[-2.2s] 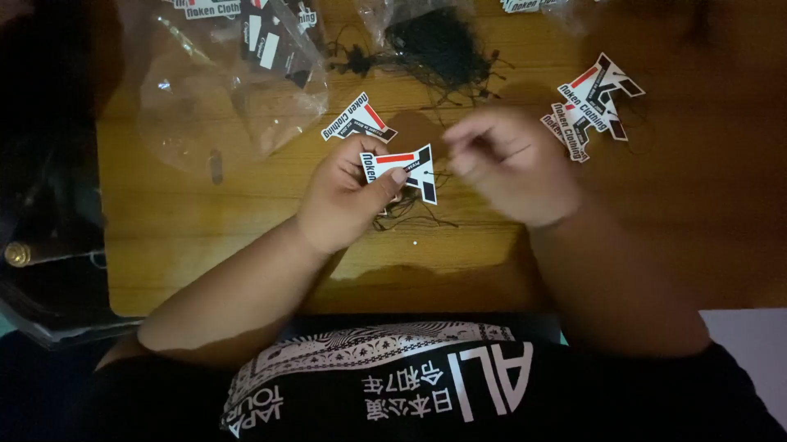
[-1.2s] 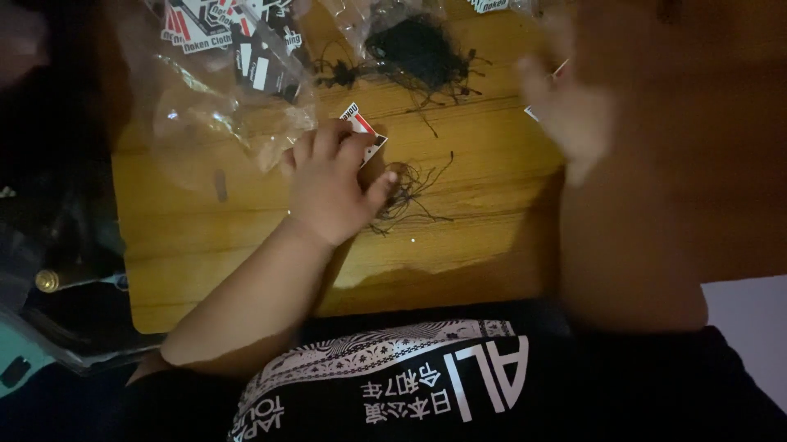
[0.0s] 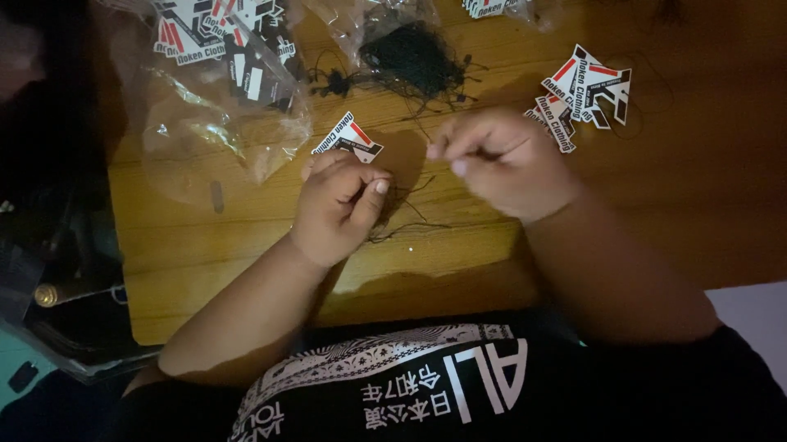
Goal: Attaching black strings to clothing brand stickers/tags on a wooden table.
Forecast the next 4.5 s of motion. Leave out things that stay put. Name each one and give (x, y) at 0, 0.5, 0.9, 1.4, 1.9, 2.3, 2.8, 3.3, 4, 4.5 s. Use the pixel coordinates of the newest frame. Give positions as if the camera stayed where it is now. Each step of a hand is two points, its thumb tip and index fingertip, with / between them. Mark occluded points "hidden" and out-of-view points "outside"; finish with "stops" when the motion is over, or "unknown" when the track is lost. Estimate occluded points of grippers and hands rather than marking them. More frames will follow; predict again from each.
left hand: (385, 183)/(388, 180) (365, 174)/(366, 183) (415, 228)/(410, 174) (429, 232)/(420, 171) (429, 248)/(422, 239) (425, 228)/(416, 225) (440, 251)/(442, 198) (428, 259)/(430, 178) (439, 259)/(453, 226) (425, 252)/(428, 211)
right hand: (445, 170)/(438, 175) (420, 183)/(414, 162) (428, 225)/(420, 232) (458, 218)/(442, 230) (450, 282)/(419, 276) (453, 300)/(431, 286) (415, 321)/(414, 296) (405, 325)/(402, 301) (414, 318)/(446, 292) (417, 233)/(455, 242)

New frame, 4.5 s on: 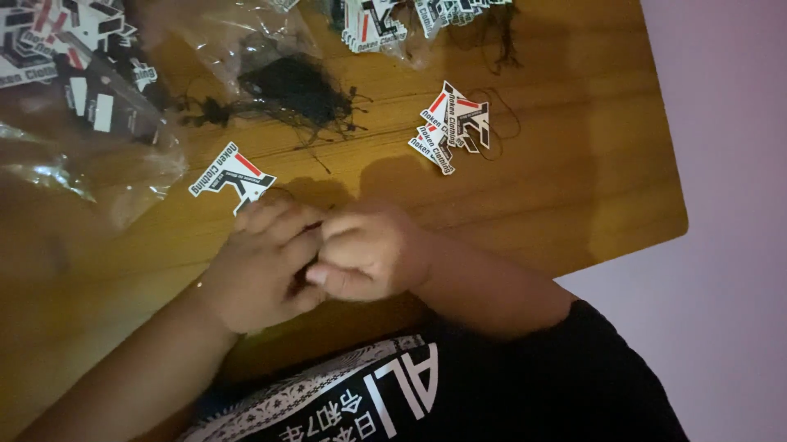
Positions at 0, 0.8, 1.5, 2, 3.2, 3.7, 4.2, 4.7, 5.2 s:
white, red and black clothing tag: (235, 177) (235, 177) (235, 177) (235, 177) (248, 176) (282, 172) (292, 177) (293, 169) (283, 163)
left hand: (328, 281)/(326, 240) (301, 231)/(299, 227) (277, 222)/(278, 228) (242, 190)/(214, 158) (269, 198)/(235, 183) (292, 172)/(280, 163) (304, 178)/(292, 167) (300, 171)/(292, 170) (288, 166)/(279, 165)
right hand: (310, 271)/(352, 272) (296, 246)/(335, 242) (469, 75)/(456, 127) (322, 176)/(317, 176) (319, 169)/(316, 169) (317, 169)/(312, 169) (317, 171)/(311, 174) (320, 161)/(323, 164) (425, 58)/(419, 67)

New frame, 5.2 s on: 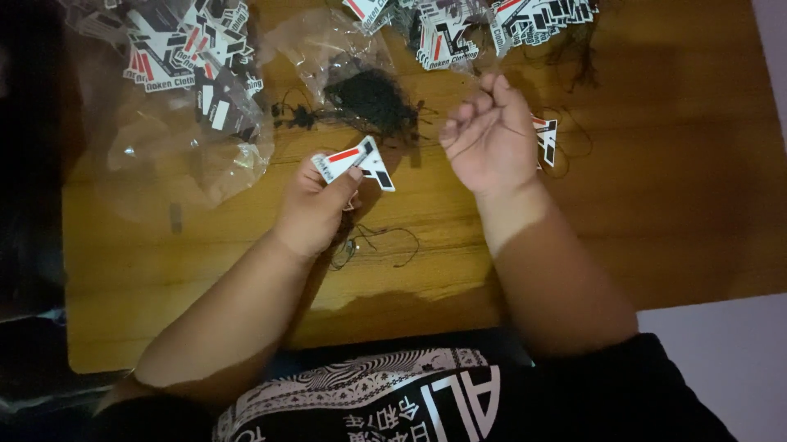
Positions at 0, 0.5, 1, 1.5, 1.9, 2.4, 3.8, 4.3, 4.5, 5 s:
white, red and black clothing tag: (354, 168) (364, 170) (516, 119) stops
black tag string: hidden (392, 174) (484, 156) (570, 139) (570, 139) (570, 139) hidden hidden hidden hidden
left hand: (358, 171)/(351, 169) (377, 177)/(372, 180) (400, 246)/(400, 235) (388, 213)/(383, 208) (388, 223)/(384, 205) (381, 210)/(373, 201) (218, 126)/(218, 149) (223, 113)/(200, 92) (207, 111)/(192, 103) (237, 125)/(236, 127)
right hand: (495, 80)/(487, 88) (391, 185)/(386, 175) (543, 108)/(545, 134) (392, 244)/(403, 209) (395, 219)/(409, 216) (391, 230)/(400, 203) (519, 125)/(518, 145) (460, 154)/(479, 172) (446, 156)/(456, 174) (406, 168)/(393, 145)

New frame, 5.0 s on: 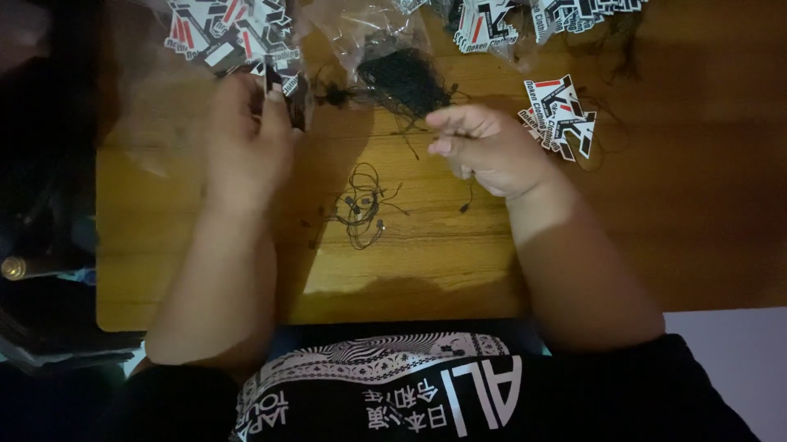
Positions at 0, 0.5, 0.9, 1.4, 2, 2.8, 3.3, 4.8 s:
white, red and black clothing tag: (271, 81) (367, 135) (387, 152) (406, 163) (393, 167) (395, 200) (398, 196) (399, 178)
black tag string: (470, 192) (462, 194) (464, 198) hidden hidden hidden hidden (424, 145)
left hand: (276, 92)/(273, 95) (360, 146)/(355, 138) (388, 165)/(383, 150) (407, 184)/(410, 153) (404, 171)/(405, 165) (408, 182)/(414, 184) (396, 163)/(399, 170) (389, 153)/(391, 147)
right hand: (439, 147)/(427, 123) (421, 159)/(425, 149) (420, 160)/(422, 155) (420, 163)/(426, 156) (421, 173)/(431, 167) (410, 185)/(416, 171) (410, 180)/(410, 180) (430, 156)/(425, 142)

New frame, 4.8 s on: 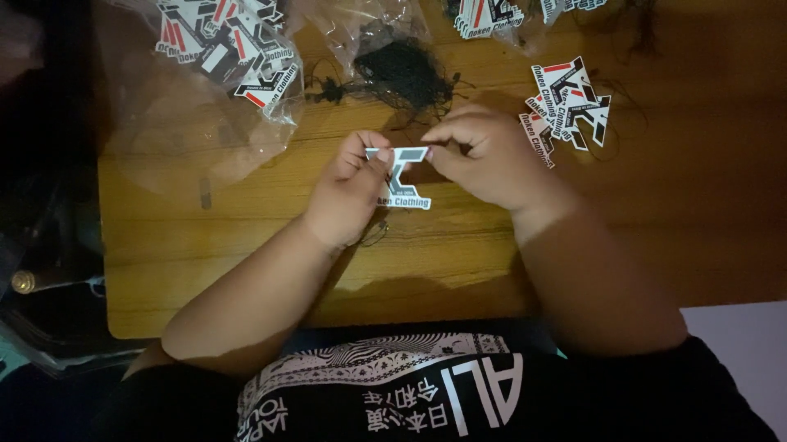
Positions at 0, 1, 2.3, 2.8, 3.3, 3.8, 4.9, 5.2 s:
white, red and black clothing tag: (400, 178) (387, 161) (404, 192) (403, 197) (409, 219) (561, 101) (578, 100) (578, 100)
black tag string: (424, 142) (413, 158) hidden hidden (409, 180) hidden hidden hidden
left hand: (389, 152)/(390, 146) (382, 159)/(375, 145) (414, 183)/(411, 166) (413, 201)/(415, 163) (406, 188)/(400, 146) (317, 144)/(311, 136) (371, 191)/(363, 191) (327, 175)/(315, 184)
right hand: (431, 154)/(426, 140) (413, 176)/(415, 177) (423, 158)/(420, 163) (424, 192)/(424, 193) (437, 208)/(417, 185) (579, 113)/(572, 109) (391, 163)/(397, 170) (490, 93)/(501, 106)

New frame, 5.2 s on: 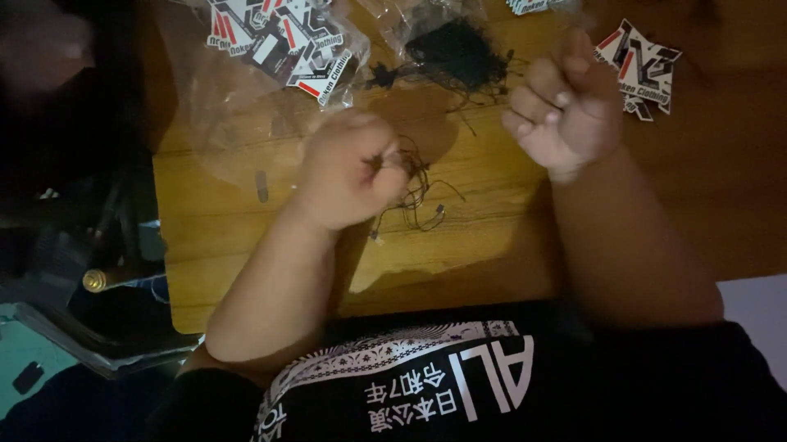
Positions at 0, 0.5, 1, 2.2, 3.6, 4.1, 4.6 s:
white, red and black clothing tag: (320, 76) (320, 76) (321, 72) (425, 162) (441, 172) (435, 157) (435, 156)
black tag string: hidden (431, 152) (533, 168) hidden hidden (480, 160) (478, 156)
left hand: (400, 158)/(387, 168) (401, 138)/(396, 145) (288, 68)/(298, 93) (428, 160)/(426, 144) (444, 162)/(434, 149) (435, 146)/(423, 140) (439, 148)/(430, 144)
right hand: (570, 65)/(580, 78) (440, 152)/(437, 155) (557, 86)/(575, 111) (445, 142)/(443, 127) (453, 156)/(449, 151) (469, 123)/(448, 139) (461, 135)/(455, 130)

